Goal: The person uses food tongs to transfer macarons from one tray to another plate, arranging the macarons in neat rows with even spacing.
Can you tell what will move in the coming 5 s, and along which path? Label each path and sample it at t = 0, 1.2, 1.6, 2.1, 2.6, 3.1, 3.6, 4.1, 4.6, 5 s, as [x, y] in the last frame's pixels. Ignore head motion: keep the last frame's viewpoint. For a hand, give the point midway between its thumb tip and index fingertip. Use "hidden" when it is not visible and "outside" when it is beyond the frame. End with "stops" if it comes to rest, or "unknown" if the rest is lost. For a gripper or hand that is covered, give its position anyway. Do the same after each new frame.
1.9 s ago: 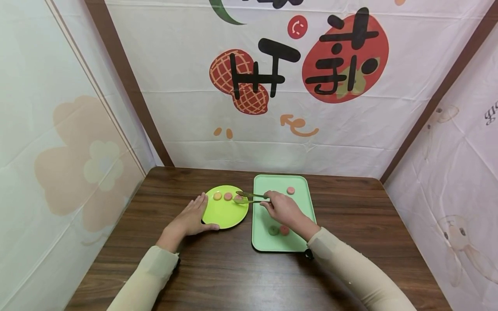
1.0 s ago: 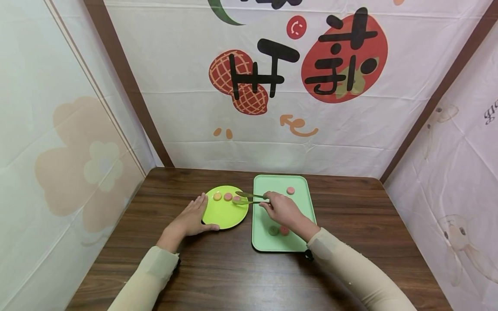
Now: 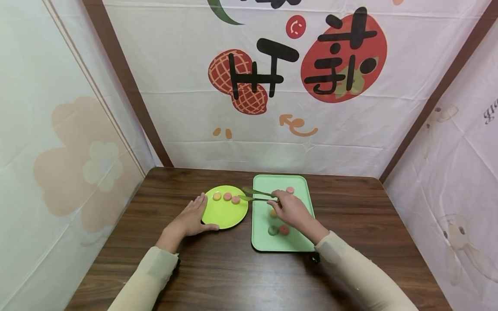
green food tongs: [260, 196] [297, 191] [304, 191] [305, 191] [305, 192] [304, 192] [303, 192] [297, 193] [292, 193] [287, 193]
pink macaron: [290, 190] [290, 190] [290, 190] [290, 190] [290, 190] [290, 190] [289, 190] [282, 189] [277, 190] [271, 191]
right hand: [259, 201] [294, 196] [302, 196] [304, 197] [303, 197] [303, 197] [301, 198] [295, 198] [290, 199] [285, 199]

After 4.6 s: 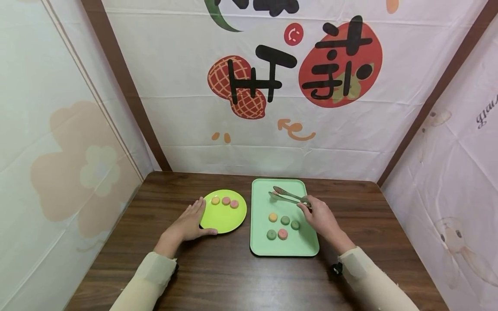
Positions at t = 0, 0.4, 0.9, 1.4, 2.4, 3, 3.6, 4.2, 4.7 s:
green food tongs: [290, 197] [285, 197] [278, 198] [271, 199] [252, 202] [241, 204] [233, 205] [231, 206] [228, 206]
pink macaron: [275, 194] [270, 194] [262, 196] [255, 196] [237, 199] [225, 202] [217, 205] [214, 206] [211, 207]
right hand: [289, 202] [284, 203] [278, 204] [270, 206] [252, 208] [242, 208] [234, 209] [230, 209] [227, 211]

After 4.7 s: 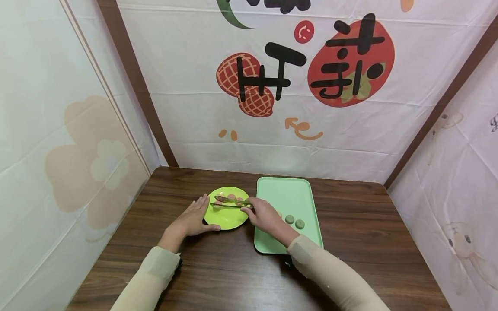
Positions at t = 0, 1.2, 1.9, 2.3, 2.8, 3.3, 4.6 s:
green food tongs: [233, 203] [233, 203] [242, 200] [252, 199] [267, 199] [278, 201] [294, 212]
right hand: [233, 208] [231, 207] [241, 202] [251, 203] [266, 204] [279, 207] [295, 220]

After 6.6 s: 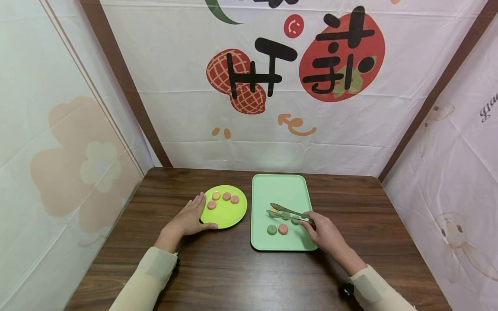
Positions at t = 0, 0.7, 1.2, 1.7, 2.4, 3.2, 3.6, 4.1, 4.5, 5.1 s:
green food tongs: [289, 213] [284, 211] [278, 208] [271, 206] [261, 203] [248, 203] [244, 203] [241, 203] stops
yellow macaron: [273, 212] [269, 209] [261, 207] [254, 204] [244, 201] [232, 202] [229, 203] [225, 203] stops
right hand: [290, 220] [286, 218] [279, 216] [272, 214] [261, 209] [250, 207] [246, 206] [242, 207] stops

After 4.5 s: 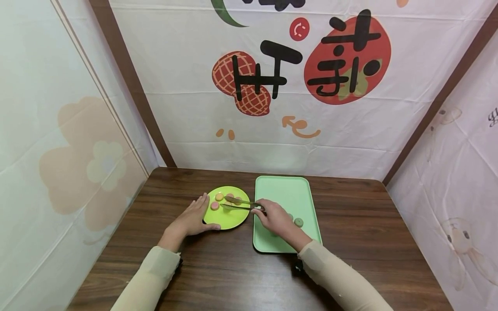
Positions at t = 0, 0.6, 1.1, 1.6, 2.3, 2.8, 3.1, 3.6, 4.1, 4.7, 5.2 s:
green food tongs: [243, 205] [243, 205] [243, 205] [242, 205] [242, 205] [249, 202] [257, 201] [267, 201] [276, 204] [284, 209] [287, 217]
right hand: [243, 208] [242, 208] [241, 208] [241, 208] [241, 207] [248, 206] [255, 206] [267, 207] [277, 210] [285, 217] [290, 225]

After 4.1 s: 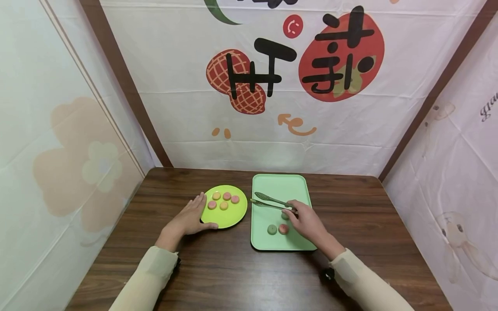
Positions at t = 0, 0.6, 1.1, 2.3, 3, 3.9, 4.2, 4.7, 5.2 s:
green food tongs: [273, 202] [280, 207] [283, 214] [285, 228] [286, 229] [284, 225] [282, 223] [276, 219] [270, 215]
green macaron: [272, 229] [272, 229] [272, 229] [272, 229] [272, 229] [269, 226] [267, 224] [260, 220] [254, 213]
right hand: [273, 208] [282, 215] [287, 223] [289, 234] [290, 236] [288, 232] [285, 229] [279, 225] [271, 219]

